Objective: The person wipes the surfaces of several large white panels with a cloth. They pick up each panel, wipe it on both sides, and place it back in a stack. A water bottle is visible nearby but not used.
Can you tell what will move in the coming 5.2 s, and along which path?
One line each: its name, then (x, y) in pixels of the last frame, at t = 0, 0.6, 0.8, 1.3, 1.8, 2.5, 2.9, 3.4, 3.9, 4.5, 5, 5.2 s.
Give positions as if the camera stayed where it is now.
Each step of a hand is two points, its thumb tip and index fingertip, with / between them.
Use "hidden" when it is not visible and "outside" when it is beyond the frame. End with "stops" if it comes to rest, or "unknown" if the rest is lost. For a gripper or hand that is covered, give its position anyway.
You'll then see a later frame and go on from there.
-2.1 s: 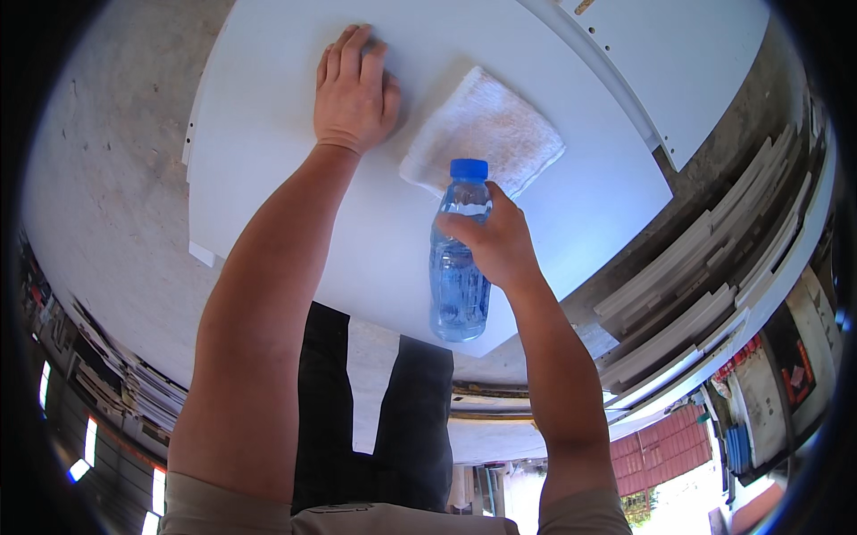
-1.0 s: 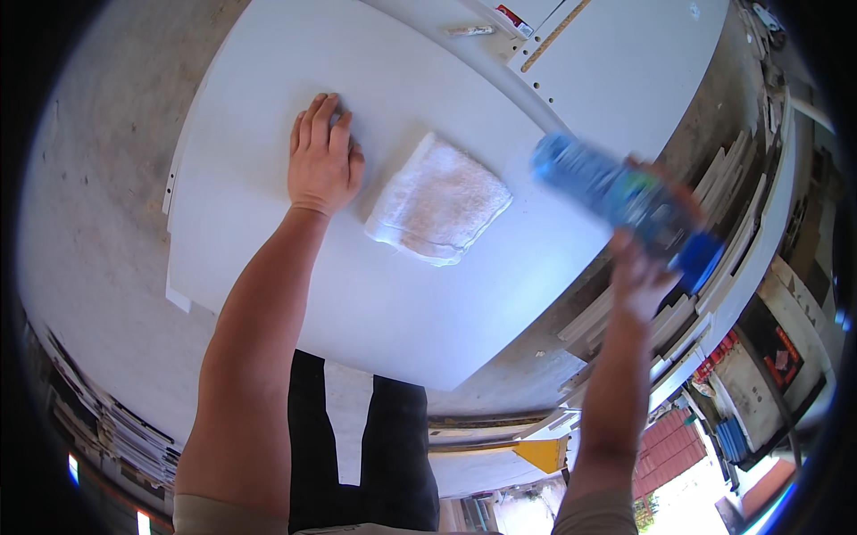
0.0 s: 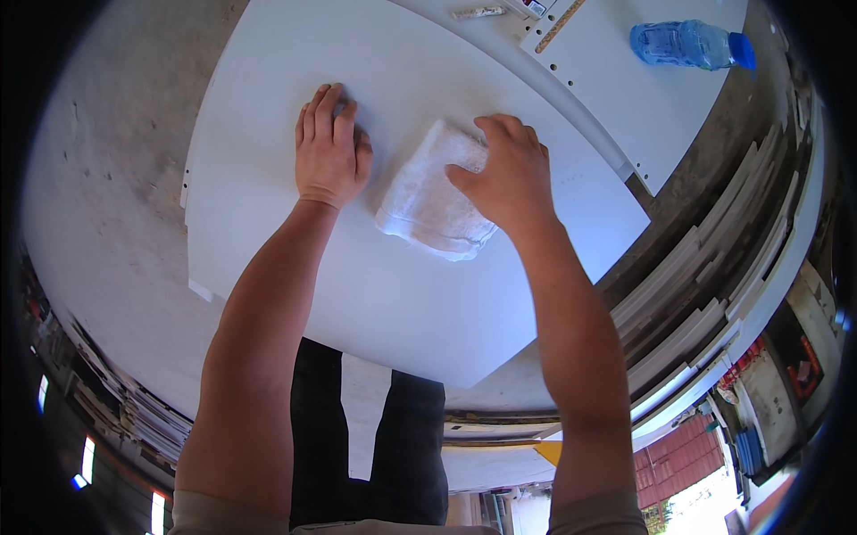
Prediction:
folded white cloth: (442, 191) (501, 227) (581, 271) (552, 230) (515, 132) (541, 308) (629, 220) (635, 217) (625, 225) (607, 248) (583, 190) (607, 214)
left hand: (357, 133)/(355, 102) (357, 127)/(354, 98) (350, 130)/(347, 101) (351, 128)/(346, 99) (348, 129)/(345, 98) (341, 123)/(335, 93) (338, 123)/(335, 90) (334, 124)/(330, 91) (337, 128)/(333, 93) stops
right hand: (460, 168)/(481, 123) (547, 232)/(533, 203) (629, 300)/(615, 264) (538, 220)/(579, 209) (467, 102)/(524, 83) (536, 300)/(567, 301) (619, 216)/(644, 217) (621, 212)/(648, 212) (612, 219)/(641, 222) (598, 238)/(629, 240) (537, 160)/(579, 142) (574, 181)/(614, 171)

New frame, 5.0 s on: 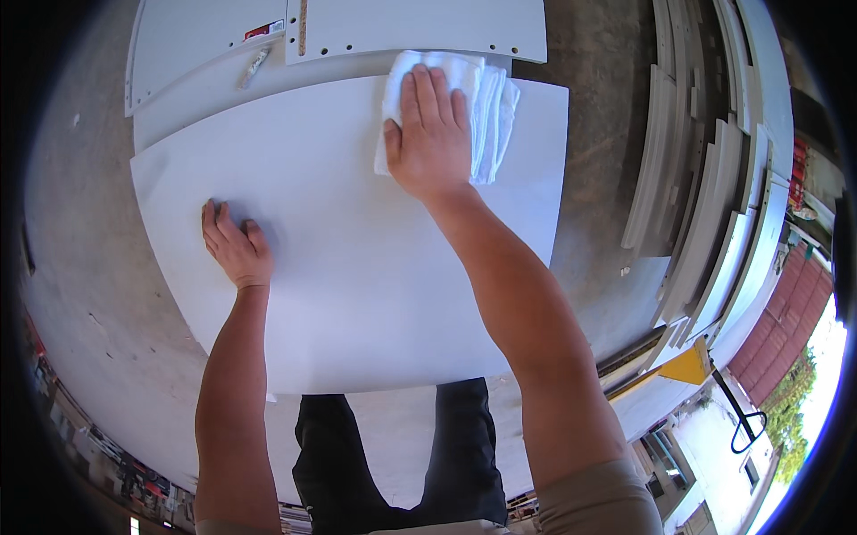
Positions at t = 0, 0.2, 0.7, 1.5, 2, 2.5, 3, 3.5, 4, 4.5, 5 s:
folded white cloth: (446, 118) (500, 117) (450, 110) (550, 138) (534, 325) (538, 314) (532, 344) (436, 368) (535, 338) (606, 382) (564, 372)
left hand: (247, 221)/(224, 201) (247, 222)/(224, 203) (250, 220)/(228, 201) (242, 210)/(222, 193) (238, 191)/(215, 174) (233, 188)/(208, 170) (233, 187)/(208, 170) (225, 179)/(200, 163) (223, 177)/(198, 160) (226, 176)/(200, 160) (230, 175)/(202, 161)
right hand: (399, 126)/(422, 79) (456, 114)/(487, 73) (408, 112)/(437, 66) (526, 141)/(548, 102) (531, 321)/(552, 300) (530, 315)/(545, 299) (540, 344)/(533, 331) (467, 361)/(464, 350) (541, 340)/(538, 328) (611, 412)/(623, 383) (553, 396)/(568, 368)

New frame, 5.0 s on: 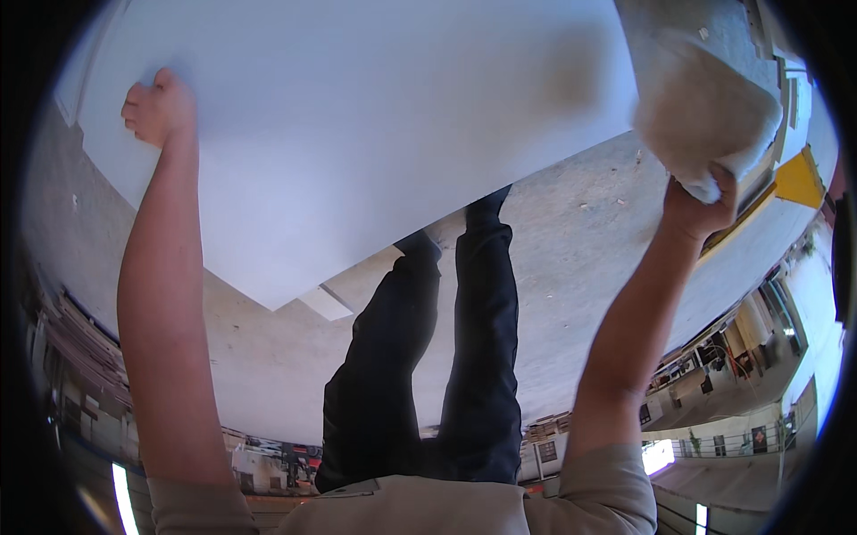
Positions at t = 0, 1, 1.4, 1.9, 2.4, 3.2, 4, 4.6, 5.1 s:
folded white cloth: (706, 115) outside (487, 84) (362, 3) outside outside (125, 132) (111, 123) (121, 131)
left hand: (160, 75)/(137, 89) (179, 71)/(157, 79) (183, 79)/(157, 85) (189, 82)/(158, 84) (188, 87)/(161, 86) (202, 65)/(172, 66) (222, 192)/(203, 180) (232, 187)/(210, 176) (223, 187)/(200, 182)
right hand: (709, 158)/(707, 115) outside (452, 135)/(448, 76) (347, 51)/outside (311, 0)/outside unknown

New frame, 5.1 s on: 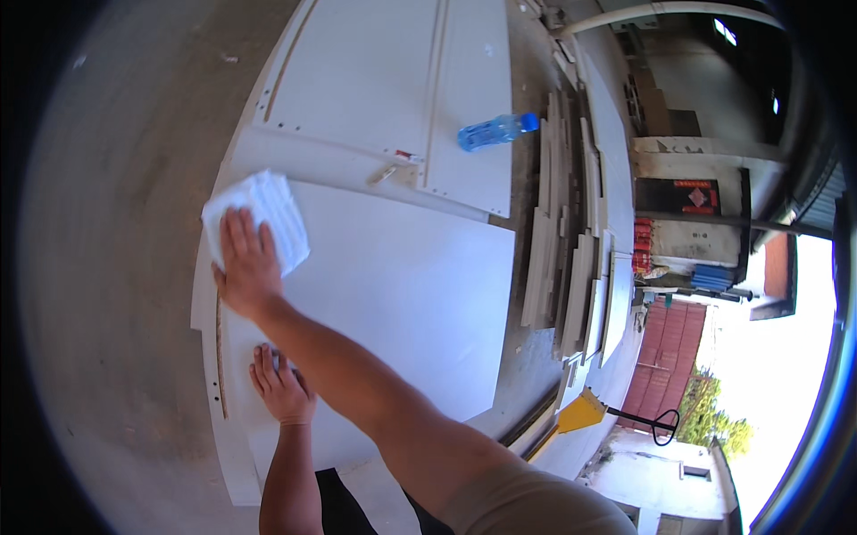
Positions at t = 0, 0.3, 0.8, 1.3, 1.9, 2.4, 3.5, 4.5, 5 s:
folded white cloth: (254, 225) (260, 203) (260, 208) (260, 217) (264, 246) (277, 417) (315, 448) (304, 448) (259, 448)
left hand: (292, 369)/(280, 351) (298, 367)/(279, 352) (298, 366)/(279, 352) (298, 370)/(284, 349) (431, 446)/(425, 441) (450, 453)/(445, 441) (459, 447)/(449, 432) (460, 439)/(454, 431) (460, 437)/(450, 426)
right hand: (216, 262)/(229, 212) (214, 237)/(237, 191) (215, 243)/(237, 195) (217, 250)/(236, 202) (236, 281)/(240, 234) (292, 449)/(259, 427) (332, 464)/(312, 469) (321, 463)/(293, 461) (281, 473)/(257, 473)

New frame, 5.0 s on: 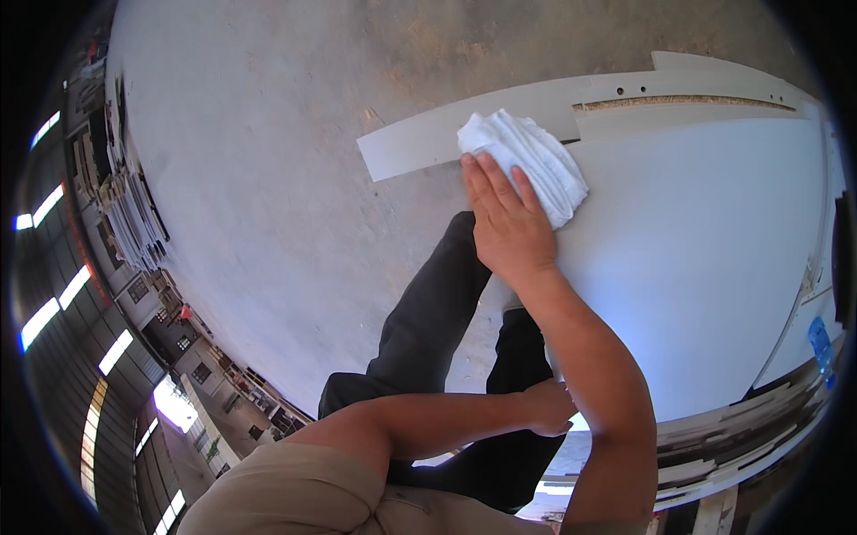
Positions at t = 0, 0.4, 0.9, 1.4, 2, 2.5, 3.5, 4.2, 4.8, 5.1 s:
folded white cloth: (524, 170) (559, 299) (557, 340) (601, 410) (652, 380) (761, 188) (786, 142) (794, 149) (693, 219) (565, 281)
left hand: (569, 424)/(575, 406) (548, 434)/(554, 417) (558, 343)/(565, 330) (661, 225)/(684, 186) (639, 238)/(673, 214) (637, 273)/(670, 258) (527, 148)/(509, 160) (525, 155)/(507, 166) (520, 146)/(504, 157) (523, 136)/(504, 145)
right hand: (487, 209)/(474, 171) (533, 329)/(533, 299) (517, 352)/(549, 331) (605, 389)/(620, 398) (634, 363)/(662, 364) (732, 169)/(765, 165) (758, 106)/(786, 110) (772, 110)/(799, 123) (658, 217)/(688, 192) (529, 291)/(547, 260)

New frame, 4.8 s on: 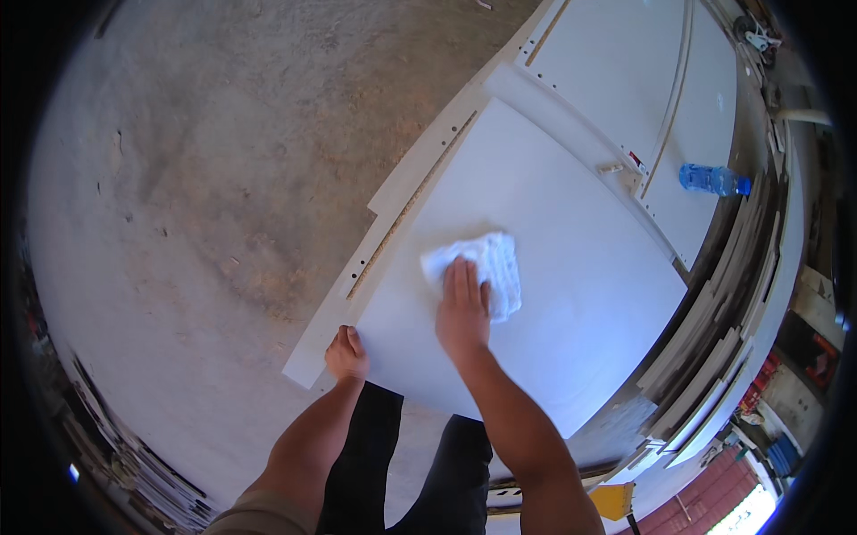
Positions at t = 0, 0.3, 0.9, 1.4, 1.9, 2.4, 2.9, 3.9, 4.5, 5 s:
folded white cloth: (473, 277) (439, 374) (479, 321) (478, 277) (487, 147) (543, 158) (533, 162) (526, 151) (524, 188) (601, 243)
left hand: (350, 328)/(352, 336) (346, 323)/(346, 331) (341, 325)/(341, 333) (343, 332)/(345, 339) (351, 338)/(353, 343) (353, 339)/(354, 344) (353, 338)/(354, 343) (354, 335)/(355, 339) (344, 333)/(345, 338) (332, 327)/(331, 330)
right hand: (447, 301)/(453, 267) (421, 396)/(415, 374) (445, 347)/(456, 313) (438, 249)/(459, 211) (458, 122)/(482, 90) (524, 131)/(549, 113) (504, 138)/(524, 109) (505, 133)/(528, 106) (499, 175)/(524, 146) (586, 225)/(614, 210)

